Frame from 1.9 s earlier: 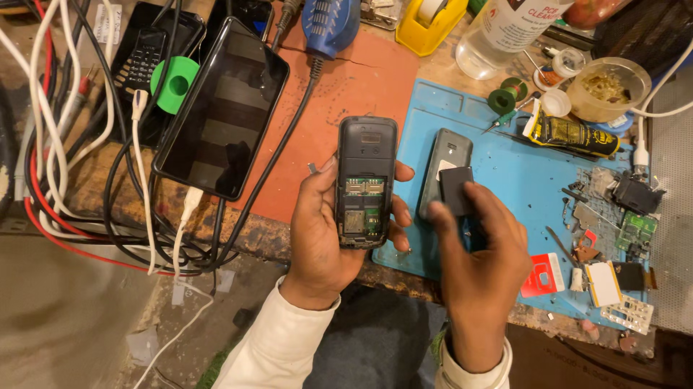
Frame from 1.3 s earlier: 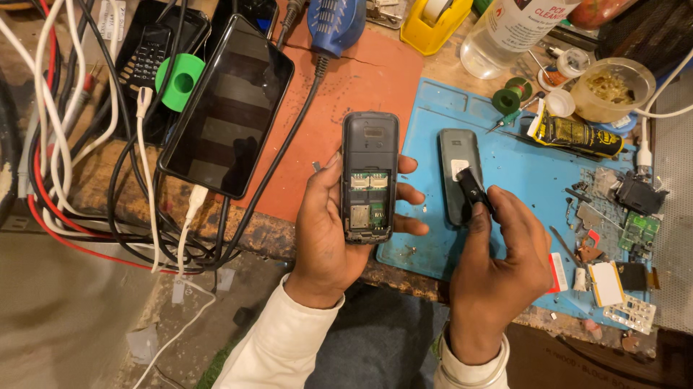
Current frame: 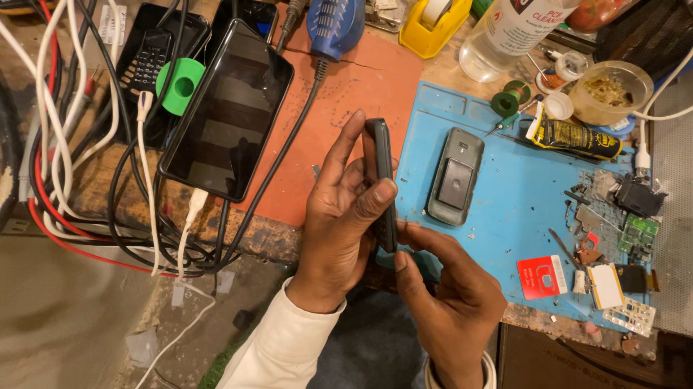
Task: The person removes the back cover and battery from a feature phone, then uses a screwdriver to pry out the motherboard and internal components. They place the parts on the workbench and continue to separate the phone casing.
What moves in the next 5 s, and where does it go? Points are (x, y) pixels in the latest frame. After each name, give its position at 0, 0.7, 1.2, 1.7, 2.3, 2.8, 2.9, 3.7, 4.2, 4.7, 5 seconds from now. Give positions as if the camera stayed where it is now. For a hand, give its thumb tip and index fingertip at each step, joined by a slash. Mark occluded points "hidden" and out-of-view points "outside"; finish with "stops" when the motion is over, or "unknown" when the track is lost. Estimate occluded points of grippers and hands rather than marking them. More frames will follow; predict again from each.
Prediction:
black feature phone body with circuit board and screen: (381, 184) (420, 206) (429, 219) (404, 195) (414, 199) (412, 202) (412, 202) (466, 202) (487, 199) (406, 201) (378, 188)
phone front casing with keypad: (375, 182) (418, 204) (426, 215) (397, 188) (402, 190) (400, 190) (399, 192) (387, 188) (363, 174) (356, 172) (356, 172)
left hand: (389, 187)/(363, 117) (422, 269)/(422, 141) (421, 278)/(433, 154) (413, 232)/(383, 131) (408, 231)/(388, 136) (410, 236)/(384, 132) (411, 238)/(386, 130) (394, 235)/(385, 134) (381, 204)/(366, 136) (385, 222)/(355, 148) (367, 226)/(348, 146)
right hand: (400, 258)/(416, 225) (441, 222)/(497, 166) (472, 191)/(506, 145) (420, 253)/(434, 208) (422, 248)/(437, 223) (414, 253)/(433, 217) (413, 250)/(436, 215) (495, 249)/(508, 217) (490, 253)/(512, 218) (431, 257)/(449, 211) (412, 251)/(430, 199)

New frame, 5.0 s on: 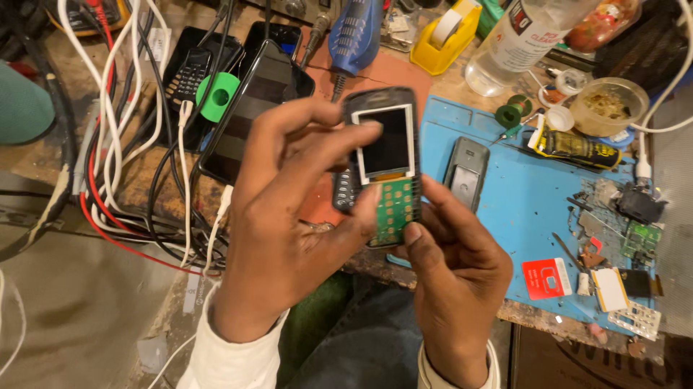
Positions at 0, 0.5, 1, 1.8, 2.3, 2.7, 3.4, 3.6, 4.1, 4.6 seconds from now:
black feature phone body with circuit board and screen: (386, 168) (553, 158) outside (460, 245) (400, 222) (402, 218) (401, 212) stops
left hand: (377, 193)/(366, 120) (515, 187)/(578, 92) (591, 210)/outside (457, 224)/(477, 138) (378, 221)/(392, 189) (383, 229)/(412, 178) (385, 228)/(412, 180) (383, 223)/(417, 184) (379, 222)/(410, 180) (384, 228)/(406, 176)
right hand: (413, 229)/(429, 184) (543, 240)/(582, 185) outside (547, 244)/(525, 200) (474, 235)/(531, 191) (420, 250)/(484, 205) (415, 243)/(461, 177) (393, 260)/(448, 187) (413, 241)/(496, 197) (410, 227)/(480, 169)

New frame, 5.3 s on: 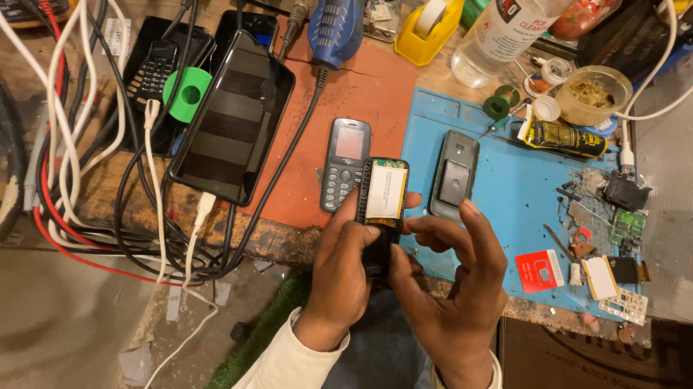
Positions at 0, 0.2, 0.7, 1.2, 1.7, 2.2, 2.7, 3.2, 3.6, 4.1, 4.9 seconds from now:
left hand: (366, 228)/(395, 180) (366, 231)/(398, 182) (355, 226)/(398, 190) (347, 223)/(382, 184) (346, 219)/(397, 183) (352, 203)/(400, 193) (353, 205)/(399, 194) (351, 204)/(399, 195) (349, 200)/(401, 189) (355, 202)/(401, 194) (344, 198)/(394, 186)
right hand: (395, 253)/(468, 208) (393, 246)/(466, 201) (381, 257)/(439, 207) (378, 263)/(423, 207) (384, 255)/(401, 225) (378, 249)/(386, 231) (378, 254)/(383, 239) (375, 257)/(382, 242) (383, 254)/(394, 229) (376, 246)/(387, 229) (411, 254)/(433, 230)

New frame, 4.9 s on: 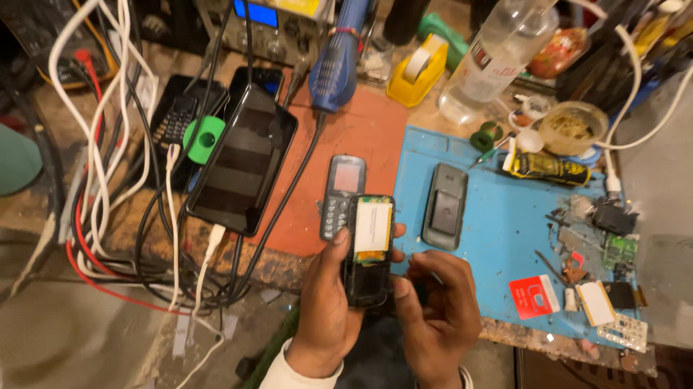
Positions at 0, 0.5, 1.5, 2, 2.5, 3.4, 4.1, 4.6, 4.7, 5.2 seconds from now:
black feature phone body with circuit board and screen: (369, 251) (384, 263) (392, 257) (399, 243) (400, 248) (399, 248) (402, 246) (399, 245) stops
left hand: (335, 231)/(381, 219) (343, 247)/(382, 230) outside/(49, 368) outside outside outside outside outside outside outside/(14, 260)
right hand: (398, 281)/(417, 259) (393, 281)/(403, 243) (406, 271)/(415, 241) (410, 255)/(417, 234) (418, 263)/(427, 238) (413, 258)/(422, 233) (414, 259)/(424, 235) (412, 258)/(422, 232) (413, 261)/(423, 236) (410, 254)/(421, 229)

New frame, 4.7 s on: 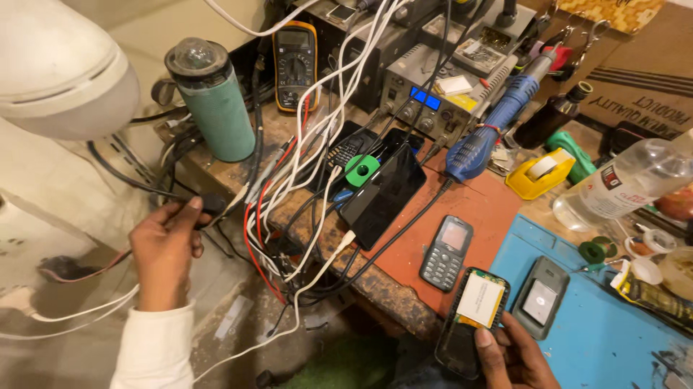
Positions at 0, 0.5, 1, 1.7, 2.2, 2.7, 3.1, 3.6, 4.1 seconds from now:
black feature phone body with circuit board and screen: (472, 321) (470, 319) (482, 317) (495, 306) stops
black power plug with thick black cord: (208, 204) (208, 201) (187, 225) (203, 238) stops
black power plug with red and black wires: (62, 267) (62, 267) (62, 267) (62, 267) (59, 266) (61, 265) (62, 264) (81, 265) (114, 251)
left hand: (195, 202)/(200, 206) (200, 202)/(207, 207) (210, 213)/(183, 216) (104, 268)/(88, 272) (65, 264)/(19, 274) (63, 262)/(18, 272) (64, 264)/(26, 272) (89, 259)/(68, 266) (134, 238)/(122, 246)
right hand: (482, 342)/(498, 323) (478, 336)/(496, 317) (492, 336)/(506, 320) (502, 310)/(523, 301) (503, 308)/(521, 297) (500, 309)/(517, 297) (500, 307)/(516, 294) stops

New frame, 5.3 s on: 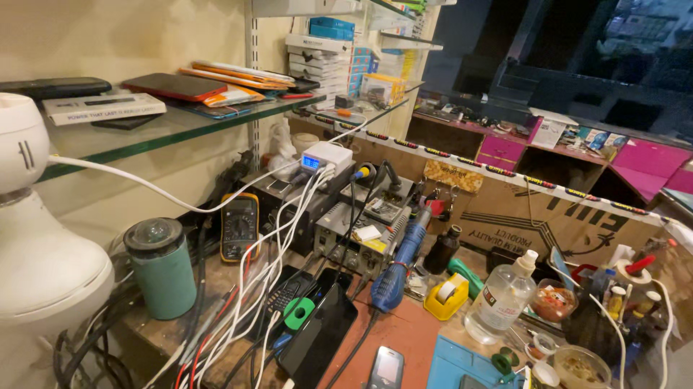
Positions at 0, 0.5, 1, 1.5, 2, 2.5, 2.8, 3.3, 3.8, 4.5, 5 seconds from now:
phone front casing with keypad: (384, 375) (384, 375) (384, 375) (384, 375) (384, 375) (382, 377) (388, 355) stops
left hand: (126, 370)/(115, 365) outside outside outside outside outside/(371, 382) (367, 384)/(368, 356) outside outside outside/(378, 384) outside/(380, 388)

